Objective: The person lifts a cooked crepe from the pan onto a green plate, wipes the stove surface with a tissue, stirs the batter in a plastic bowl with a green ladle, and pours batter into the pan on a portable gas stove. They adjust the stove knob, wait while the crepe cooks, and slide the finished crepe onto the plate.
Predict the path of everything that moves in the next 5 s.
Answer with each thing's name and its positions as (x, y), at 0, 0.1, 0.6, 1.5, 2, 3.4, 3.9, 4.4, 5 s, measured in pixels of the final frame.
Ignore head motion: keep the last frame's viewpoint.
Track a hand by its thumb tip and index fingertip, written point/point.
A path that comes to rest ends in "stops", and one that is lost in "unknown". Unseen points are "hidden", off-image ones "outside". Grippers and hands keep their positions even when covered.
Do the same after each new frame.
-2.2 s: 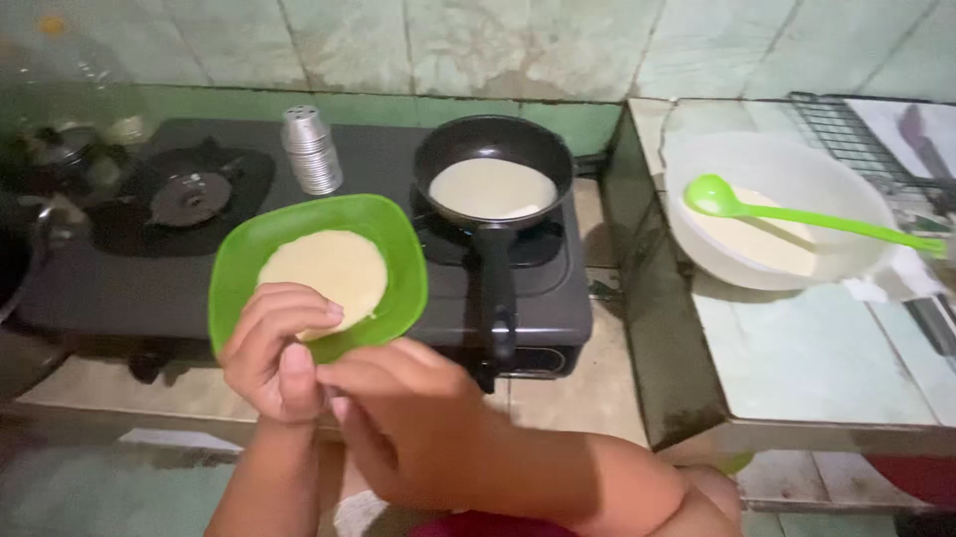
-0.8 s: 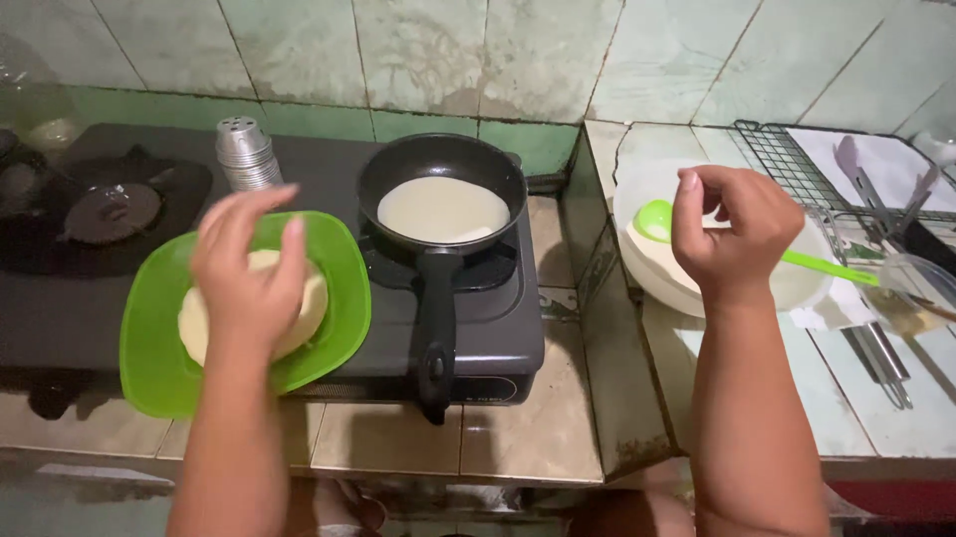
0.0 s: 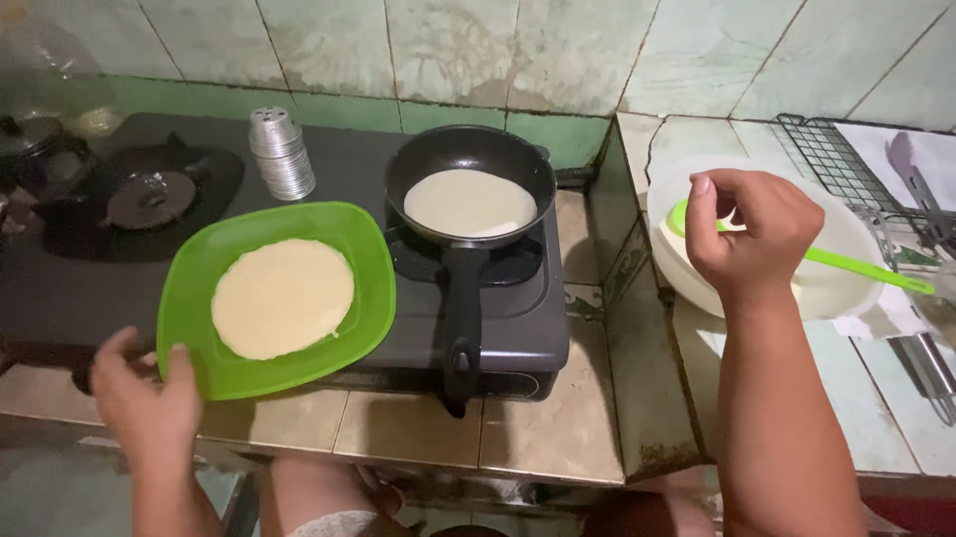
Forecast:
green plastic plate with crepe: (276, 300) (276, 300) (278, 305) (208, 306) (225, 305) (123, 221) (105, 219) (151, 216) (151, 216)
left hand: (173, 350)/(140, 340) (162, 364)/(125, 352) (198, 366)/(213, 356) (135, 402)/(130, 380) (152, 391)/(150, 368) (133, 269)/(106, 278) (164, 277)/(122, 300) (292, 149)/(287, 138) (306, 166)/(311, 167)
right hand: (709, 177)/(702, 192) (706, 176)/(699, 191) (704, 177)/(696, 193) (707, 178)/(700, 193) (707, 179)/(700, 194) (705, 186)/(698, 199) (723, 197)/(710, 201) (725, 191)/(716, 197) (655, 172)/(659, 143)

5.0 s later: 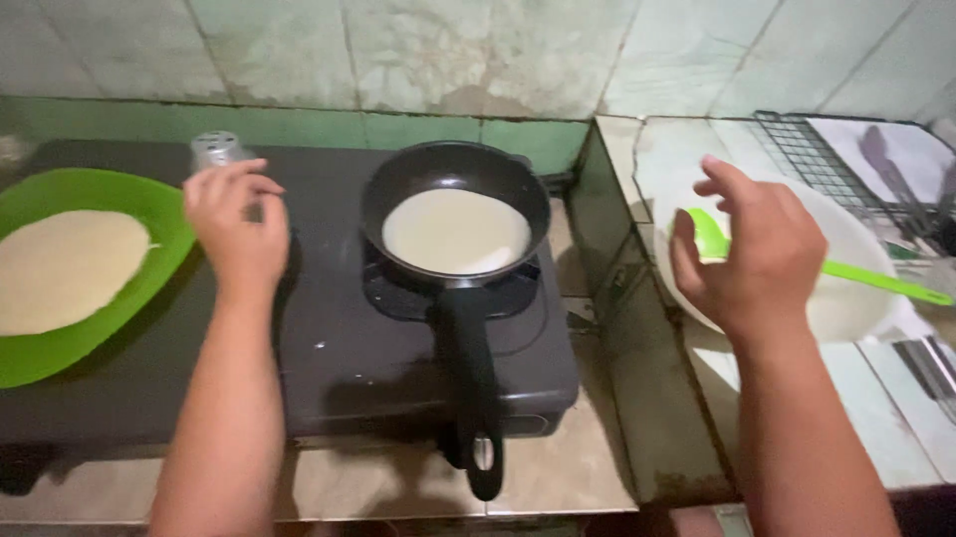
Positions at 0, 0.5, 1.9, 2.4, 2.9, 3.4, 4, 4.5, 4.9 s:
white tissue: (907, 324) (907, 324) (907, 324) (907, 324) (907, 324) (877, 332) (859, 339) outside outside
left hand: (267, 198)/(273, 199) (253, 208)/(272, 198) (263, 196)/(255, 183) (237, 181)/(231, 180) unknown
right hand: (684, 204)/(692, 172) (678, 212)/(677, 213) (678, 216)/(677, 223) (832, 193)/(830, 199) outside (831, 319)/(873, 297) (861, 299)/(865, 294) outside (507, 536)/(471, 514)

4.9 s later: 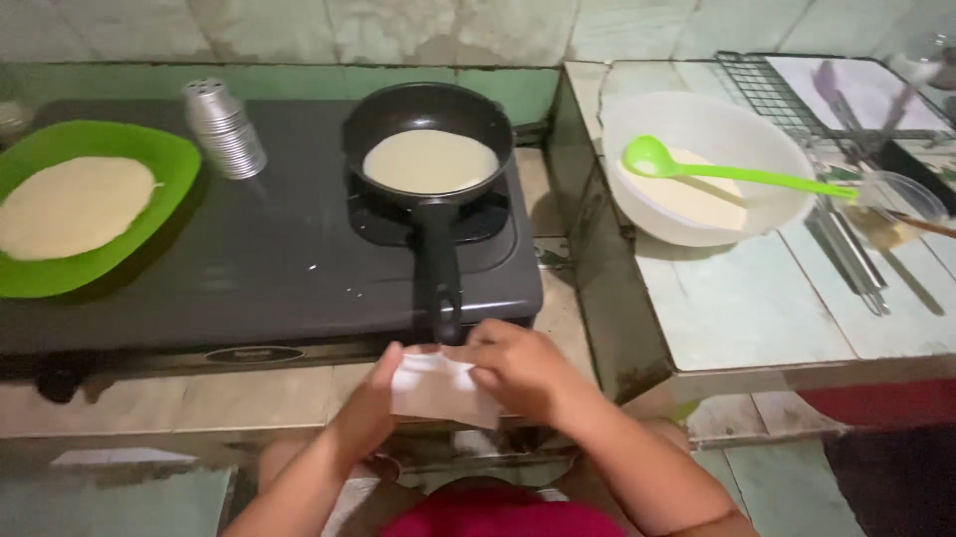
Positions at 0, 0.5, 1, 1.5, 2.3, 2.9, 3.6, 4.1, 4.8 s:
white tissue: (442, 388) (264, 248) (303, 229) (406, 280) (419, 286) (540, 227) (561, 239) (318, 278) (300, 238)
left hand: (404, 348)/(447, 355) (254, 290)/(255, 262) (299, 253)/(304, 249) (419, 321)/(413, 297) (437, 328)/(430, 289) (556, 263)/(551, 258) (552, 275)/(549, 268) (325, 319)/(320, 290) (306, 255)/(306, 230)
right hand: (479, 377)/(449, 360) (480, 376)/(465, 353) (518, 357)/(508, 344) (524, 359)/(517, 348) (614, 334)/(608, 321) (648, 317)/(644, 303) (648, 314)/(645, 302) (647, 308)/(647, 296) (512, 323)/(501, 311)

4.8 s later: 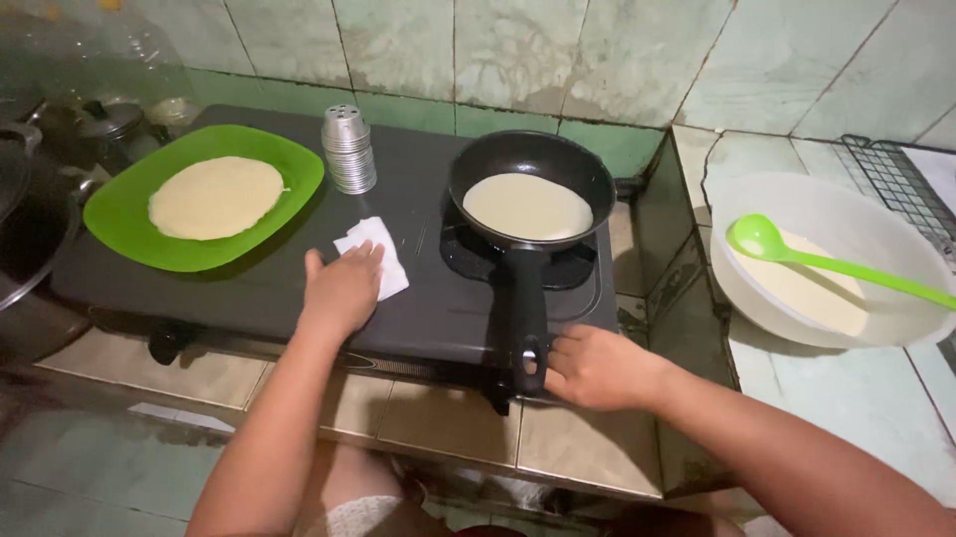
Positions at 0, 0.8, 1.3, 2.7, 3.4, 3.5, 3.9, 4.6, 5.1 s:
white tissue: (373, 255) (366, 272) (257, 281) (293, 256) (349, 216) (359, 220) (393, 208) (417, 227) (413, 181)
left hand: (375, 271)/(379, 248) (360, 288)/(373, 272) (259, 293)/(266, 278) (295, 267)/(290, 251) (352, 231)/(353, 227) (362, 231)/(363, 227) (392, 218)/(392, 212) (415, 236)/(422, 230) (407, 194)/(422, 183)
right hand: (565, 382)/(556, 368) (563, 384)/(539, 356) (561, 382)/(545, 359) (560, 387)/(539, 362) (601, 311)/(619, 313) (610, 291)/(627, 294) (642, 256)/(635, 232) (626, 259)/(630, 248) (625, 263)/(631, 255)

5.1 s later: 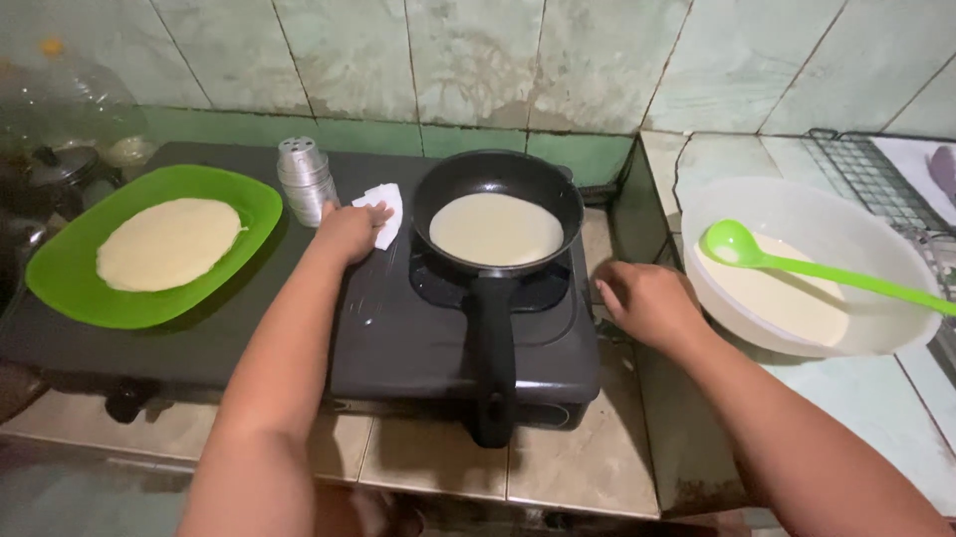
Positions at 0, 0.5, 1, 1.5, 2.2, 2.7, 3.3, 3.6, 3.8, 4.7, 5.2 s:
white tissue: (381, 212) (367, 319) (381, 295) (379, 212) (377, 198) (332, 290) (402, 358) (379, 333) (401, 364) (589, 357) (587, 339)
left hand: (375, 226)/(391, 213) (367, 333)/(377, 316) (362, 311)/(384, 291) (379, 224)/(389, 212) (379, 209)/(382, 203) (327, 309)/(341, 288) (391, 381)/(408, 351) (377, 356)/(390, 332) (382, 390)/(409, 352) (586, 393)/(592, 350) (592, 366)/(586, 337)
right hand: (600, 289)/(606, 279) (595, 292)/(600, 287) (595, 288)/(600, 286) (596, 288)/(608, 287) (594, 293)/(602, 288) (595, 295)/(599, 291) (592, 295)/(596, 293) (591, 295)/(595, 292) (591, 294)/(594, 292) (616, 309)/(609, 299) (613, 313)/(608, 303)

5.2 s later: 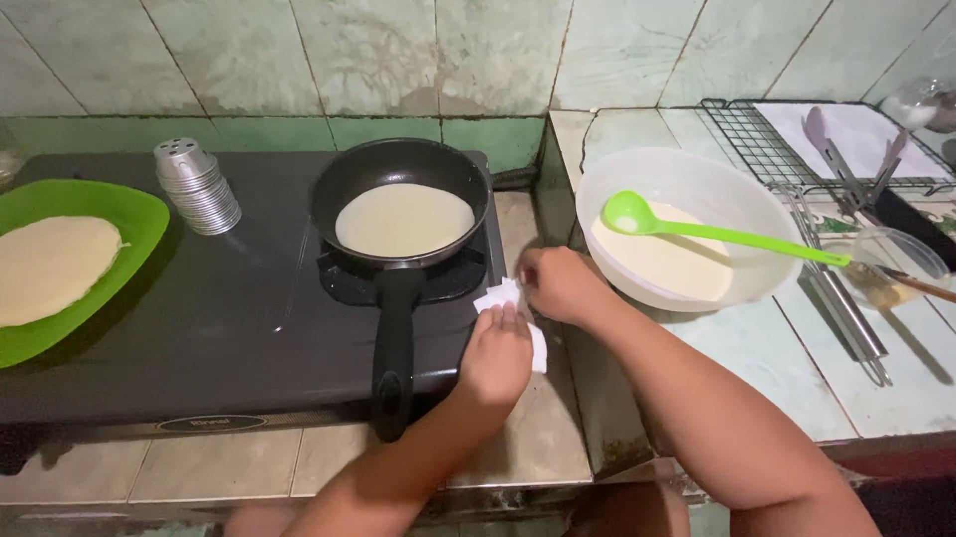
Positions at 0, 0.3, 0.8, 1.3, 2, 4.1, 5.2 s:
white tissue: (511, 318) (483, 350) (496, 425) (500, 359) (636, 284) hidden hidden
left hand: (517, 344)/(510, 316) (482, 379)/(481, 350) (484, 426)/(488, 412) (488, 364)/(471, 346) (461, 424)/(460, 392) (169, 165)/(177, 155) (218, 199)/(224, 204)
right hand: (533, 290)/(527, 281) (534, 287)/(526, 282) (536, 284)/(520, 277) (500, 281)/(503, 302) (690, 272)/(675, 242) (950, 162)/(904, 182) (888, 178)/(891, 177)

